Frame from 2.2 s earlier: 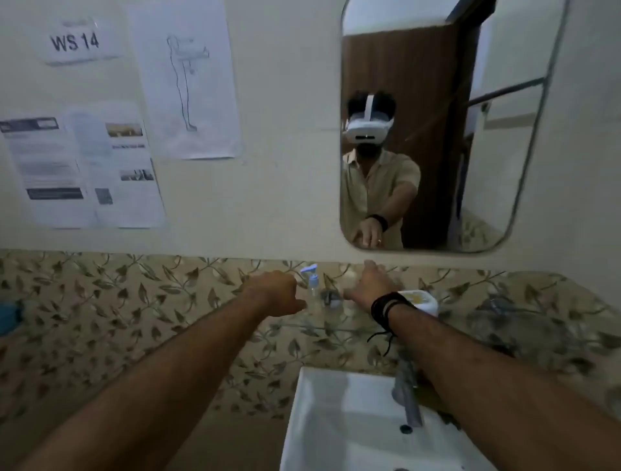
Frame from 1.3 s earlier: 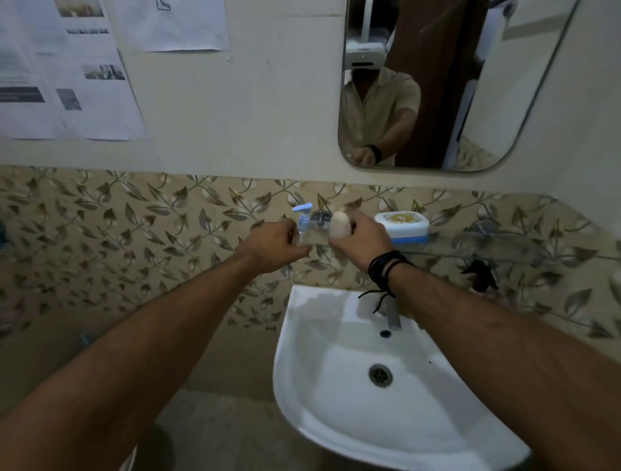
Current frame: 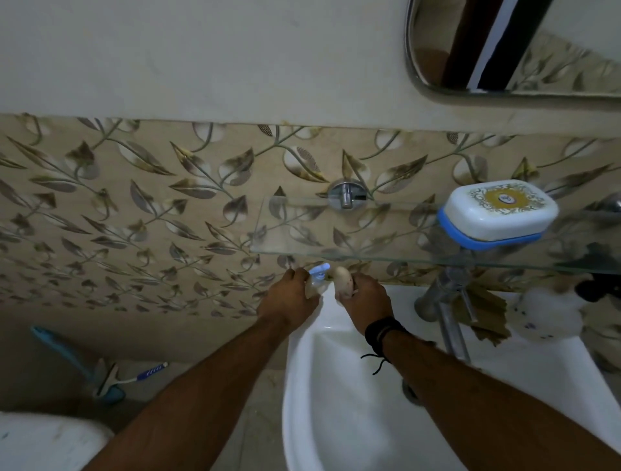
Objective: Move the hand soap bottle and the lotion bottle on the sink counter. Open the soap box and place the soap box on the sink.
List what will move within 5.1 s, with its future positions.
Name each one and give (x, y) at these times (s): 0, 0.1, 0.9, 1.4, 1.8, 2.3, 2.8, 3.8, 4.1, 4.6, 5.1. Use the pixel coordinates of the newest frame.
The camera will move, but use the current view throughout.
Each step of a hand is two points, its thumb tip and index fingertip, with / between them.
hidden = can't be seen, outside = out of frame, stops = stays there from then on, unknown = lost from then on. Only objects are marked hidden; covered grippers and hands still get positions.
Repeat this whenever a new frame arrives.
white soap box lid with gold pattern: (501, 209) (501, 209) (501, 209) (501, 209) (501, 209) (516, 207) (613, 262) (314, 354) (318, 340) stops
blue soap box base: (485, 240) (485, 240) (485, 240) (485, 240) (485, 240) (507, 231) (577, 268) (388, 339) (387, 314) (386, 308) (407, 306)
left hand: (318, 295)/(306, 277) (319, 296)/(306, 278) (322, 301)/(306, 275) (330, 334)/(306, 325) (551, 282)/(503, 248) (528, 248)/(485, 182) outside/(563, 278) (317, 389)/(297, 323) (320, 368)/(305, 309) (333, 367)/(314, 306) (449, 384)/(427, 360)
right hand: (336, 294)/(344, 286) (336, 295)/(345, 287) (337, 299)/(349, 284) (383, 322)/(389, 301) (511, 292)/(510, 287) (565, 253)/(570, 248) outside/(554, 251) (416, 334)/(406, 339) (403, 310)/(400, 317) (390, 314)/(396, 311) (459, 371)/(454, 373)

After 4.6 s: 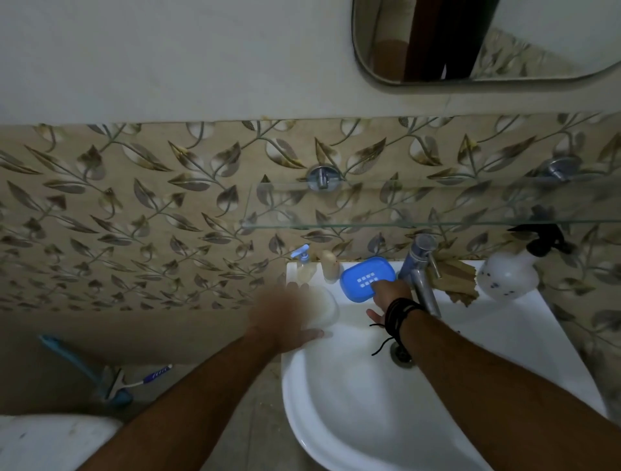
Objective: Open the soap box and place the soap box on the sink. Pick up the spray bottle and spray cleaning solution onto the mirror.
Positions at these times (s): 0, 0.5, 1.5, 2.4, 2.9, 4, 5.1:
white spray bottle with black trigger: (511, 271) (511, 271) (529, 269) outside outside outside (560, 291)
left hand: (322, 331)/(304, 282) (416, 326)/(399, 312) (524, 296)/(496, 264) outside/(611, 208) outside (495, 324)/(485, 329) (497, 310)/(486, 292)
right hand: (371, 283)/(377, 282) (426, 318)/(421, 320) (523, 242)/(527, 231) (587, 146)/(587, 129) unknown

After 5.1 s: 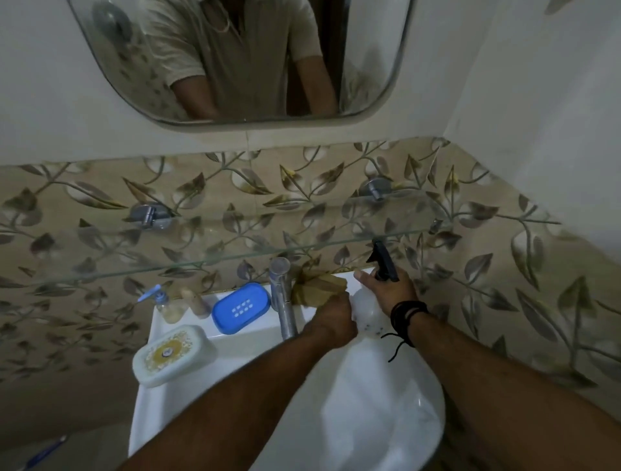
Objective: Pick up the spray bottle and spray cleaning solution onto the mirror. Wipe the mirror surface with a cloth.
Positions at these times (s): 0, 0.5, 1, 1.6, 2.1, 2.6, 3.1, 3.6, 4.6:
white spray bottle with black trigger: (373, 302) (371, 277) (373, 276) (367, 279) stops
olive-yellow cloth: (318, 290) (326, 297) (334, 300) (315, 320) (279, 347) (228, 80) hidden hidden (146, 15)
left hand: (352, 321)/(347, 304) (341, 305)/(339, 279) (339, 285)/(331, 280) (327, 314)/(332, 301) (284, 308)/(287, 285) outside outside outside (93, 27)/outside
right hand: (356, 274)/(374, 280) (355, 266)/(375, 251) (359, 276)/(385, 253) (322, 333)/(342, 287) (279, 318)/(275, 317) (241, 23)/(226, 30) unknown

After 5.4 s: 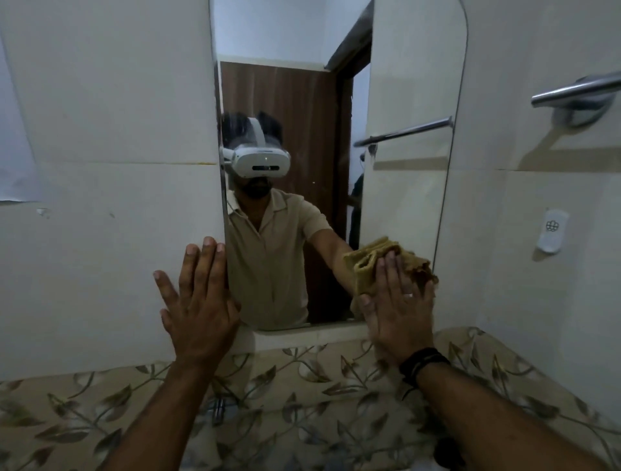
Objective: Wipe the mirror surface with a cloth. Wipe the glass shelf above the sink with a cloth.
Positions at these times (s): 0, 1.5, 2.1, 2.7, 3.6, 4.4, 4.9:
olive-yellow cloth: (388, 268) (418, 108) (334, 167) (339, 150) (189, 445) (390, 408) (448, 387)
left hand: (228, 294)/(215, 247) (216, 204)/(207, 153) (219, 203)/(209, 154) (216, 224)/(211, 184) (143, 392)/(169, 359) (314, 368)/(303, 364) (323, 353)/(310, 360)
right hand: (367, 296)/(384, 258) (388, 130)/(417, 92) (312, 210)/(321, 162) (311, 175)/(333, 137) outside/(184, 444) (357, 430)/(385, 393) (402, 392)/(454, 375)

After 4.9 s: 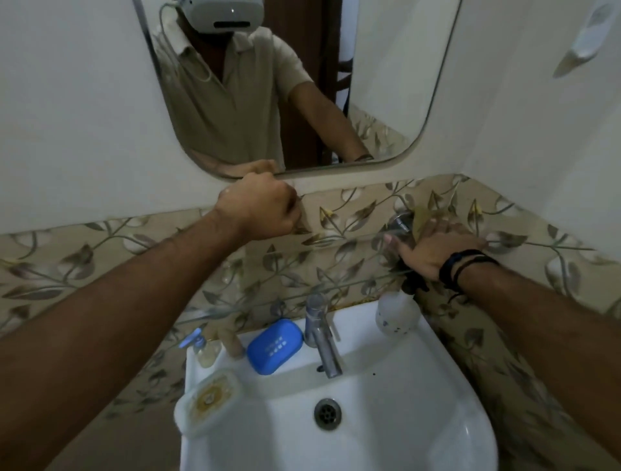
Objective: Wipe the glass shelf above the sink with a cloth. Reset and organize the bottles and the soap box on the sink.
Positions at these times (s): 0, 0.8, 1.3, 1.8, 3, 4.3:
olive-yellow cloth: (427, 228) (139, 295) (180, 380) (260, 286) (363, 296) (350, 340)
left hand: (301, 200)/(287, 210) (200, 225)/(201, 227) (240, 226)/(231, 230) (316, 229)/(303, 231) (313, 230)/(304, 226) (229, 402)/(211, 415)
right hand: (382, 234)/(433, 220) (113, 321)/(129, 305) (204, 347)/(176, 346) (286, 268)/(249, 263) (388, 281)/(354, 273) (365, 341)/(375, 331)

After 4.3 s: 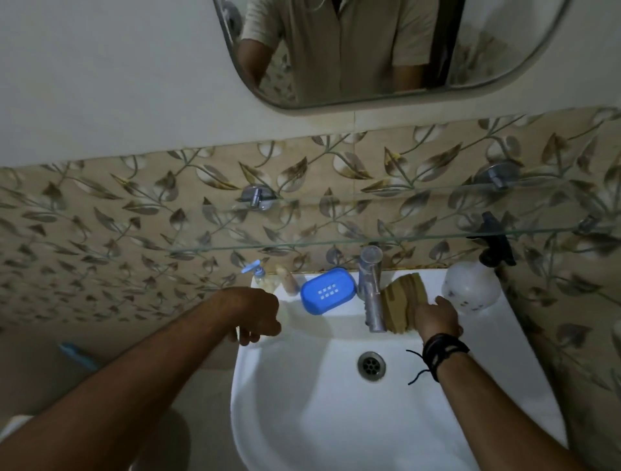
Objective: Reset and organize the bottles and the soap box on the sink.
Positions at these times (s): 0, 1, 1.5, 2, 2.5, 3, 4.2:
clear hand soap bottle with blue pump: (262, 278) (258, 275) (209, 296) (218, 187) (219, 188) (221, 195) (221, 195)
beige lotion bottle: (288, 281) (287, 275) (247, 285) (279, 188) stops
white soap box lid with gold pattern: (275, 318) (275, 318) (275, 318) (275, 318) (275, 318) (275, 318) (276, 281)
blue soap box base: (328, 290) (328, 290) (328, 290) (328, 290) (328, 290) (302, 303) (314, 292)
left hand: (273, 327)/(257, 333) (265, 285)/(257, 278) (221, 315)/(214, 299) (236, 203)/(213, 200) (240, 207)/(221, 189) (240, 298)/(223, 288) (283, 288)/(264, 261)
right hand: (422, 307)/(437, 300) (281, 282)/(291, 275) (234, 294)/(253, 287) (268, 188)/(285, 181) (265, 206)/(286, 171) (271, 335)/(271, 297) (291, 286)/(287, 277)

